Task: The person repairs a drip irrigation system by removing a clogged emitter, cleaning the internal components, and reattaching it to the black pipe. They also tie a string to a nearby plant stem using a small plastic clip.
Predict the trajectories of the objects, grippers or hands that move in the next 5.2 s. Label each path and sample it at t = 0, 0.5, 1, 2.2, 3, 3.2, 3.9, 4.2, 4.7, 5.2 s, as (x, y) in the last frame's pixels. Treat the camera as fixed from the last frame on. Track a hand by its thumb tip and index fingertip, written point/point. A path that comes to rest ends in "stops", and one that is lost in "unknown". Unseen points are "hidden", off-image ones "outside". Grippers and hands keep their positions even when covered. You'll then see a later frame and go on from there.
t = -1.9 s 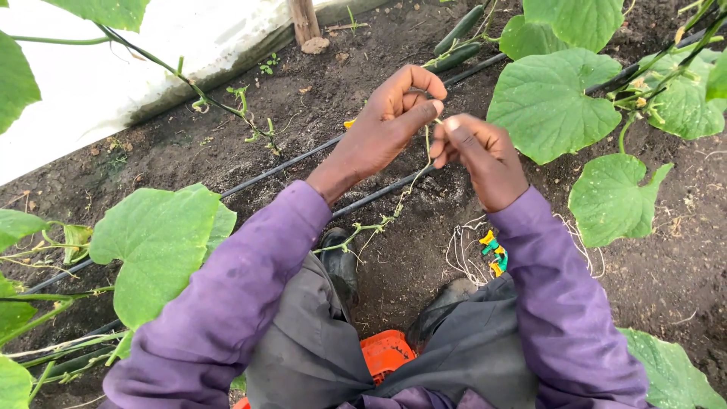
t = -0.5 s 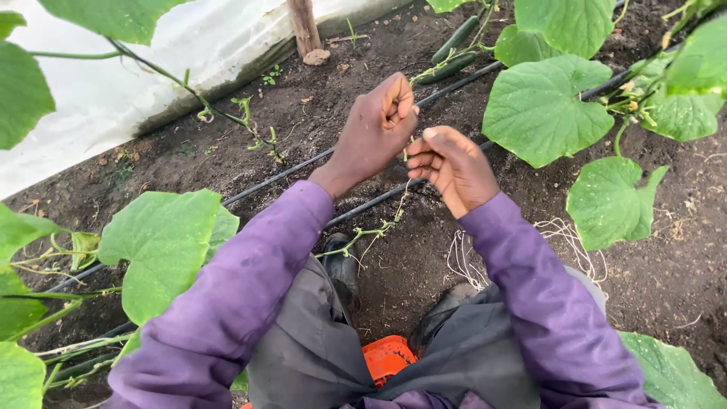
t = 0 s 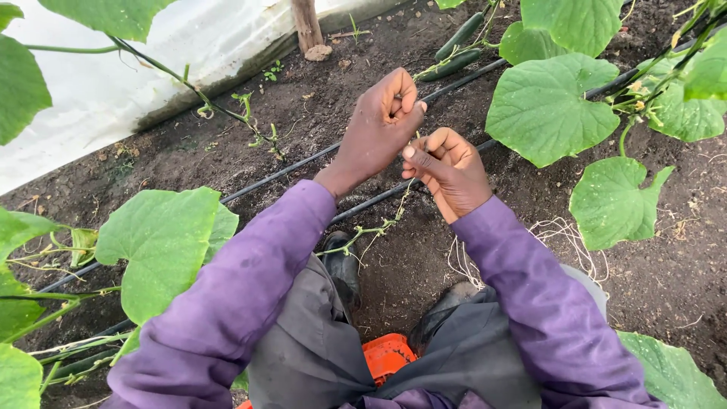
pale yellowish string: (411, 176) (407, 190) (402, 153) (395, 154) (404, 154) (406, 154) (430, 174) (411, 155) (404, 131) (392, 126)
left hand: (421, 103)/(402, 113) (409, 123)/(409, 123) (411, 116)/(405, 118) (423, 121)/(399, 129) (400, 116)/(393, 127) (403, 106)/(390, 122) (406, 105)/(405, 114) (386, 98)/(401, 84) (399, 64)/(400, 68) (387, 63)/(385, 64)
right hand: (408, 156)/(432, 152) (391, 166)/(423, 173) (394, 165)/(406, 155) (390, 167)/(386, 170) (408, 168)/(416, 185) (418, 170)/(431, 186) (436, 142)/(421, 122) (422, 138)/(389, 155) (405, 164)/(397, 171) (397, 164)/(383, 158)

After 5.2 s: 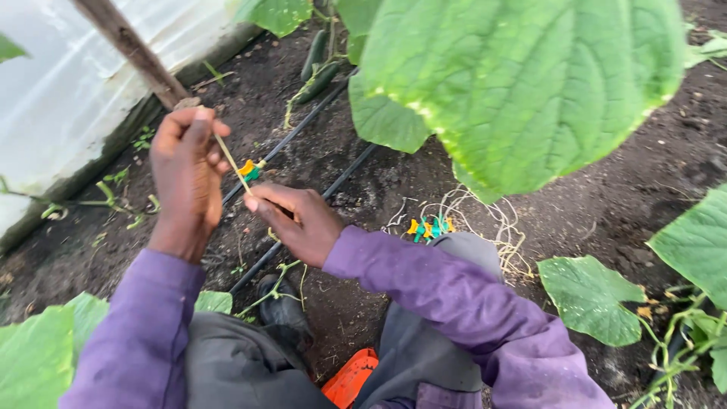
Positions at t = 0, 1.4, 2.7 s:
pale yellowish string: (236, 170) (266, 166) (347, 277)
left hand: (207, 113)/(206, 114) (136, 124)/(144, 133) (276, 260)/(283, 260)
right hand: (253, 205)/(239, 204) (363, 206)/(369, 212) (370, 212)/(366, 203)

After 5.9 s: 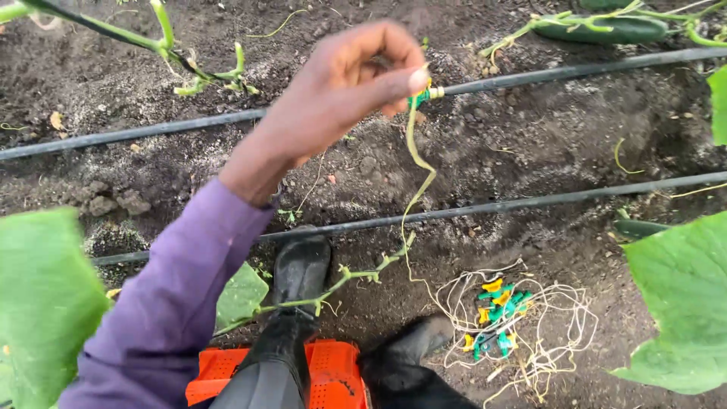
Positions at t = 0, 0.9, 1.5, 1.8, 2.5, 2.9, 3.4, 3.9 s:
pale yellowish string: (418, 195) (469, 197) (455, 190) (453, 194) (456, 176) (458, 182) (451, 179) (461, 179)
green valve with yellow handle: (424, 94) (424, 94) (424, 94) (415, 88) (417, 76) (414, 91) (417, 89) (429, 85)
black drip pipe with cut end: (148, 132) (148, 132) (161, 124) (165, 128) (166, 136) stops
black drip pipe with tied end: (585, 70) (585, 70) (585, 70) (549, 69) (547, 63) (538, 73) (540, 77) (544, 85)
left hand: (422, 84)/(417, 78) (351, 97)/(350, 87) (315, 109)/(316, 86) (320, 110)/(317, 102) (333, 115)/(334, 99) (332, 118)/(332, 101) (338, 120)/(330, 116) (338, 125)/(333, 114)
right hand: outside/(518, 391) (457, 87)/(456, 103) (454, 62)/(450, 80) (448, 55)/(449, 77) (420, 82)/(451, 80) (428, 102)/(451, 98) (416, 105)/(447, 95) (415, 105)/(422, 91)

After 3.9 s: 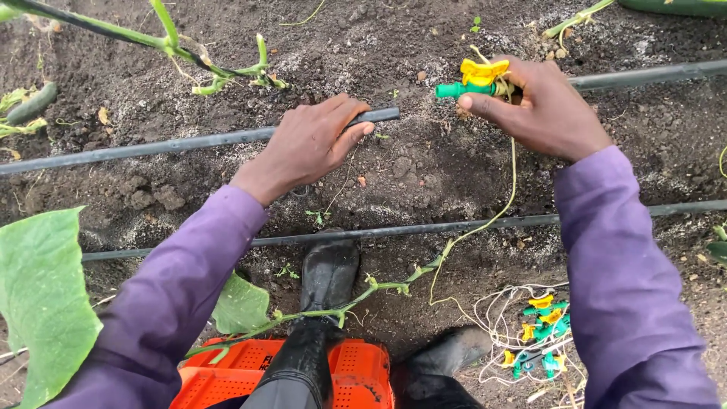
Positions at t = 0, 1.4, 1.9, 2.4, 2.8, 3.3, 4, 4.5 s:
pale yellowish string: (512, 193) (510, 200) (507, 202) (505, 202) (502, 201) (504, 200) (502, 198) (492, 185)
green valve with yellow handle: (478, 81) (453, 108) (447, 110) (438, 112) (435, 109) (433, 111) (435, 107) (438, 104)
black drip pipe with tied end: (630, 77) (641, 95) (651, 96) (643, 97) (652, 90) (631, 86) (603, 81) (593, 76)
left hand: (370, 128)/(366, 114) (389, 126)/(388, 115) (396, 135)/(391, 118) (405, 137)/(401, 115) (403, 128)/(399, 116) (409, 131)/(401, 127) (414, 120)/(417, 99) (415, 116)/(420, 105)
right hand: (460, 105)/(470, 88) (429, 128)/(456, 99) (425, 130)/(451, 101) (418, 132)/(441, 102) (416, 130)/(442, 99) (416, 131)/(441, 100) (417, 126)/(440, 99) (504, 61)/(492, 75)

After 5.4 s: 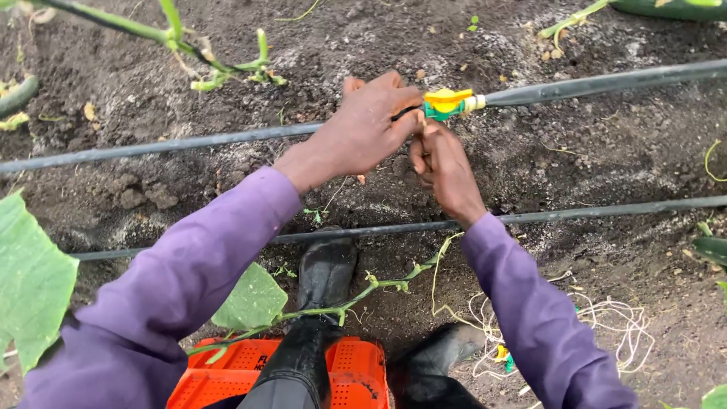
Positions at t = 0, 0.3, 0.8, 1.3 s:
pale yellowish string: (449, 240) (427, 201) (424, 192) (409, 190)
black drip pipe with tied end: (611, 82) (605, 85) (601, 79) (596, 82)
left hand: (423, 111)/(417, 124) (417, 115)/(412, 127) (413, 114)/(410, 117) (408, 116)/(420, 107)
right hand: (429, 126)/(418, 154) (428, 114)/(424, 154) (482, 95)/(431, 110) (466, 86)/(428, 102)

